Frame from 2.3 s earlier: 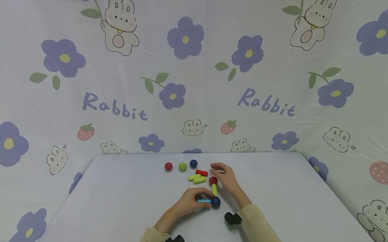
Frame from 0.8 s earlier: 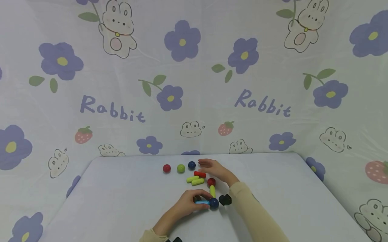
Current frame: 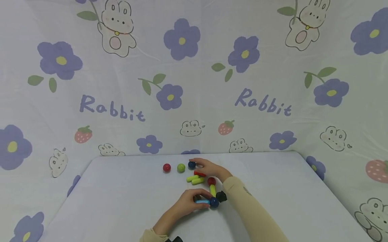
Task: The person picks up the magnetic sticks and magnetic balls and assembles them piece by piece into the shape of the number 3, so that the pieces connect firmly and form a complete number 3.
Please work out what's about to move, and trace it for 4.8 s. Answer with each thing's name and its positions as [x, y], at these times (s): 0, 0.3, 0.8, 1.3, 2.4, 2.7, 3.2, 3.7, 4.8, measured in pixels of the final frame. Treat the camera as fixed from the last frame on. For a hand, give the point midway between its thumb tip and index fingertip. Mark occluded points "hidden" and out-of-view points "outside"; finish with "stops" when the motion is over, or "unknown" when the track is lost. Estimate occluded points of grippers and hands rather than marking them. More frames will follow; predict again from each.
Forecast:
dark blue magnetic ball: [192, 165] [194, 166] [197, 166] [196, 166] [209, 168] [214, 165] [216, 165] stops
right hand: [196, 161] [197, 161] [202, 160] [200, 161] [211, 162] [216, 160] stops

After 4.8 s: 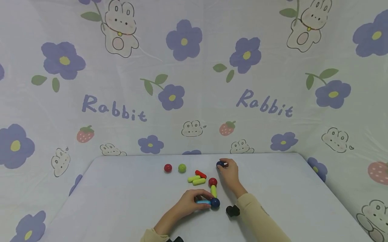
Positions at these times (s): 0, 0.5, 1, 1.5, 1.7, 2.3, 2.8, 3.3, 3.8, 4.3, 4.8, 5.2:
red magnetic stick: [201, 174] [201, 174] [201, 174] [201, 174] [200, 174] [205, 168] [211, 168] [211, 170] stops
right hand: [220, 159] [222, 160] [221, 156] [205, 165] [204, 168] [209, 163] [214, 163] [214, 164] [214, 165] [214, 166] [216, 164] [222, 160]

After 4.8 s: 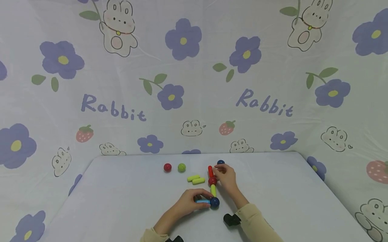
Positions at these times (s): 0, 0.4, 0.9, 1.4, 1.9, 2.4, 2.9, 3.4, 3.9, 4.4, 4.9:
dark blue magnetic ball: [221, 163] [221, 163] [221, 162] [218, 162] [212, 162] [210, 163] stops
left hand: [213, 193] [213, 193] [213, 193] [213, 193] [213, 193] [213, 194] [213, 194] [213, 192] [203, 176] [202, 174] [202, 177]

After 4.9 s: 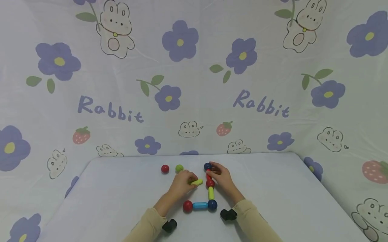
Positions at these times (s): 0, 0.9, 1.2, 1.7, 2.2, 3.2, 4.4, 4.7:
yellow-green magnetic stick: [197, 182] [195, 169] [196, 167] stops
left hand: [200, 178] [199, 164] [199, 164] [200, 164] [201, 164] [201, 163] [191, 158] [188, 162]

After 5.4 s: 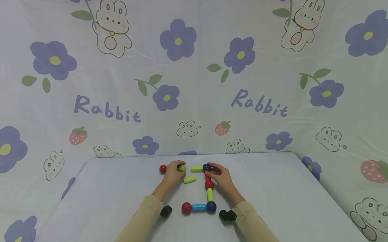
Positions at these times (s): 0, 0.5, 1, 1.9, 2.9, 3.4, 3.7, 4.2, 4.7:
yellow-green magnetic stick: [190, 179] [190, 179] [190, 179] [190, 179] [190, 179] [190, 180] [191, 180] [196, 184] [199, 185]
left hand: [189, 164] [193, 164] [194, 164] [193, 161] [195, 171] [195, 174] [196, 175] [200, 177] [202, 179]

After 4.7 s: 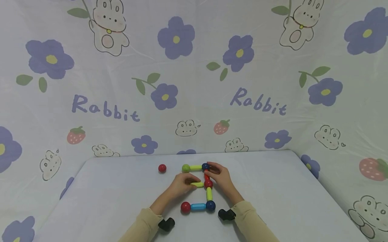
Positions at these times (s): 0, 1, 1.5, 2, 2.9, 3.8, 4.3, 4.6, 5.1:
red magnetic ball: [162, 168] [162, 168] [162, 168] [162, 168] [162, 168] [163, 169] [170, 173] [175, 176] [181, 180]
left hand: [201, 178] [202, 178] [199, 171] [194, 164] [175, 158] [173, 164] [179, 167] [183, 170] [188, 175]

